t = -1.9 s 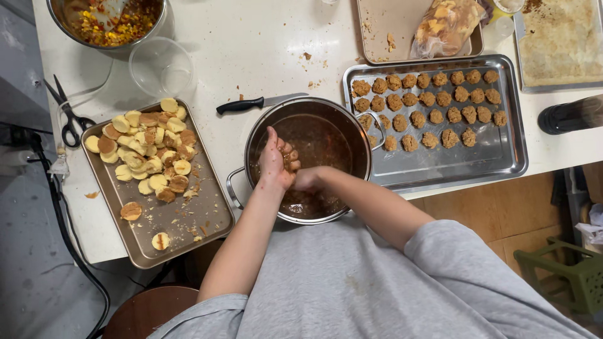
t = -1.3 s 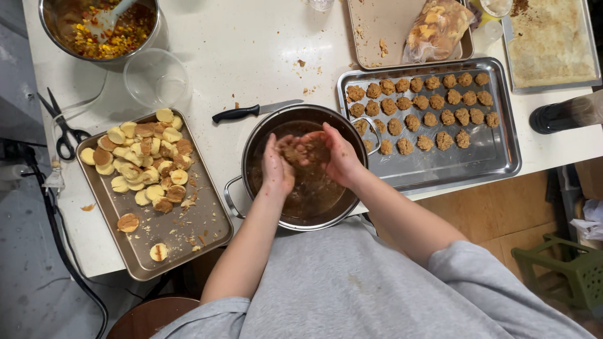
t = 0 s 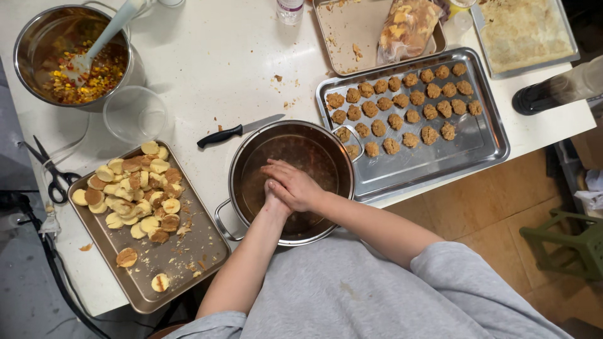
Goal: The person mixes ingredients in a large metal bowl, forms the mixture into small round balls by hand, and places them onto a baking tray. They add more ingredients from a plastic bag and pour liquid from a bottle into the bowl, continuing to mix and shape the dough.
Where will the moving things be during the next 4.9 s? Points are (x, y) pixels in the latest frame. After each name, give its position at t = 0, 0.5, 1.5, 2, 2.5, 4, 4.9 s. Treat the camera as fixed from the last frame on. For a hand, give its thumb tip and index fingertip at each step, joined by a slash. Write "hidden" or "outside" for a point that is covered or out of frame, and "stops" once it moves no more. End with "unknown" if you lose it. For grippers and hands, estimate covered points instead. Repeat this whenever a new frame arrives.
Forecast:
left hand: (273, 168)/(283, 156) (256, 165)/(291, 162) (258, 167)/(279, 162) (265, 163)/(283, 160) (279, 162)/(288, 159) (266, 166)/(275, 186) (262, 167)/(293, 166)
right hand: (271, 185)/(264, 171) (270, 187)/(266, 170) (294, 143)/(300, 162) (293, 150)/(303, 167) (289, 153)/(295, 173) (295, 176)/(290, 162) (295, 156)/(291, 151)

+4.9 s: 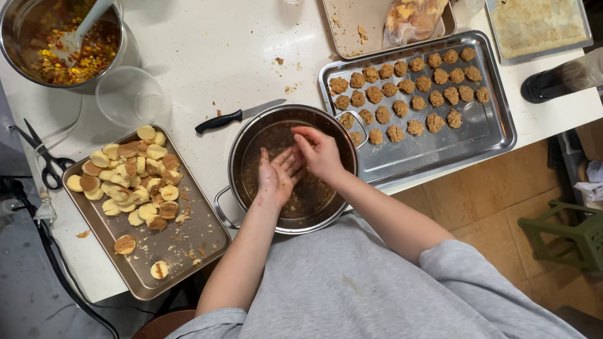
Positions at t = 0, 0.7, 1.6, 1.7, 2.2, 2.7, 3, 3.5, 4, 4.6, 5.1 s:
brown dough ball: hidden hidden hidden hidden hidden hidden (284, 172) (293, 176) (296, 169) (406, 132) (472, 110)
left hand: (261, 149)/(294, 148) (268, 147)/(300, 145) (257, 141)/(299, 132) (254, 142)/(297, 131) (256, 145)/(294, 130) (250, 150)/(292, 124) (243, 143)/(290, 125) (260, 138)/(306, 129) (270, 134)/(309, 131) (275, 125)/(298, 129) (259, 126)/(282, 125)
right hand: (296, 138)/(292, 132) (286, 156)/(286, 159) (281, 177)/(275, 158) (279, 174)/(271, 159) (265, 178)/(257, 134) (259, 195)/(251, 139) (306, 143)/(290, 126) (304, 190)/(284, 169) (301, 188)/(289, 169) (406, 143)/(409, 125) (469, 117)/(471, 105)

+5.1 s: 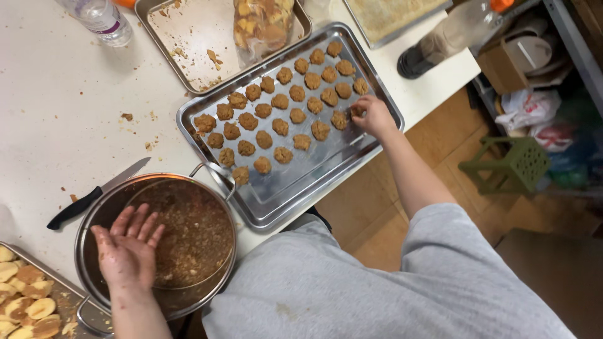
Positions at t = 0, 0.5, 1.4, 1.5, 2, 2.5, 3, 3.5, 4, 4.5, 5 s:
brown dough ball: hidden hidden hidden hidden (140, 260) (142, 243) (135, 247) (138, 250) (141, 253) (144, 256) (148, 254)
left hand: (90, 228)/(133, 208) (102, 233)/(140, 212) (74, 271)/(120, 240) (76, 272)/(119, 239) (127, 236)/(147, 231) (115, 235)/(134, 235) (100, 245)/(124, 234) (116, 234)/(150, 227) (111, 235)/(129, 255) (103, 242)/(125, 256) (109, 241)/(141, 235)
right hand: (354, 120)/(353, 108) (289, 151)/(286, 140) (158, 270)/(165, 280) (156, 265)/(162, 276) (148, 288)/(134, 272) (173, 225)/(179, 207) (179, 280)/(195, 268) (118, 279)/(113, 273) (173, 227)/(197, 222) (163, 265)/(178, 276) (108, 291)/(110, 278)

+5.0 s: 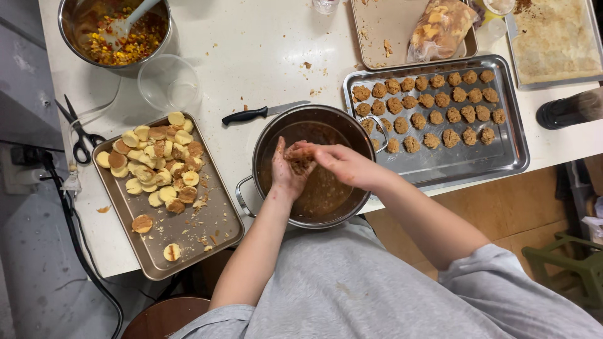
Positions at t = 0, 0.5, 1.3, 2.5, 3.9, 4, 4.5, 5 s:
left hand: (279, 138)/(303, 143) (280, 141)/(288, 163) (276, 144)/(290, 151) (286, 139)/(300, 145) (288, 149)/(299, 139) (286, 145)/(297, 133) (286, 133)/(299, 125) (279, 137)/(317, 134)
right hand: (316, 153)/(297, 154) (306, 153)/(312, 162) (316, 161)/(314, 171) (312, 182)/(310, 187) (293, 161)/(288, 150) (294, 162)/(291, 151) (291, 160)/(290, 148) (301, 161)/(305, 160)

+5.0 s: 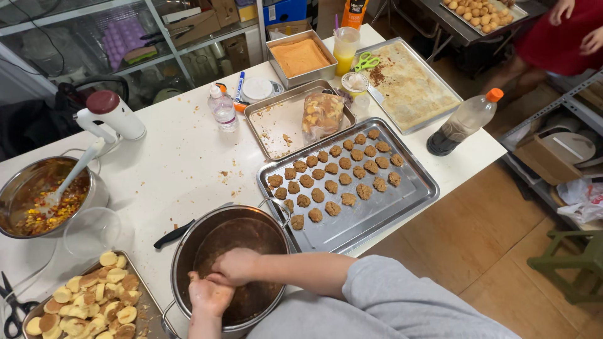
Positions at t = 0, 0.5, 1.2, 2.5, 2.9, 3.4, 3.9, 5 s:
left hand: (191, 264)/(226, 248) (191, 270)/(217, 263) (191, 267)/(218, 259) (190, 271)/(210, 256) (192, 270)/(203, 282) (179, 272)/(219, 249) (197, 268)/(219, 257) (171, 280)/(214, 252)
right hand: (212, 281)/(223, 277) (206, 268)/(221, 265) (211, 241)/(224, 260) (206, 288)/(185, 262) (207, 272)/(195, 246) (197, 289)/(187, 272) (210, 245)/(223, 255) (198, 292)/(187, 282)

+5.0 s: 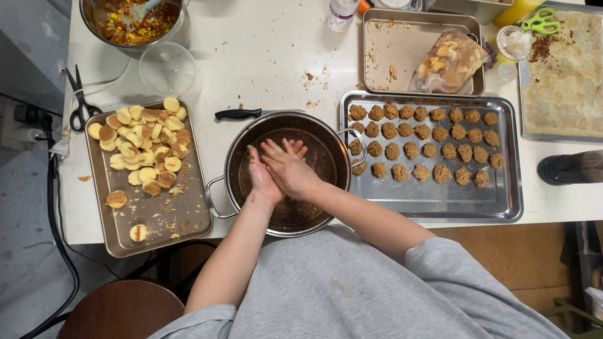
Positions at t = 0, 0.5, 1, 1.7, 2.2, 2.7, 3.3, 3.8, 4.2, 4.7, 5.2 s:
brown dough ball: hidden hidden (278, 165) (414, 159) (504, 175) stops
left hand: (246, 145)/(292, 140) (236, 147)/(285, 141) (239, 142)/(283, 132) (265, 137)/(286, 139) (267, 143)/(285, 151) (262, 147)/(279, 150) (260, 144)/(280, 145) (263, 143)/(282, 144) (269, 143)/(284, 145) (271, 140)/(299, 143) (276, 151)/(289, 147)
right hand: (268, 170)/(261, 155) (257, 198)/(256, 149) (310, 140)/(299, 132) (423, 160)/(418, 148) (509, 166)/(514, 166) (434, 138)/(434, 132) (275, 208)/(280, 210) (310, 154)/(311, 151) (301, 201)/(312, 207) (291, 160)/(284, 160) (284, 160)/(283, 147)

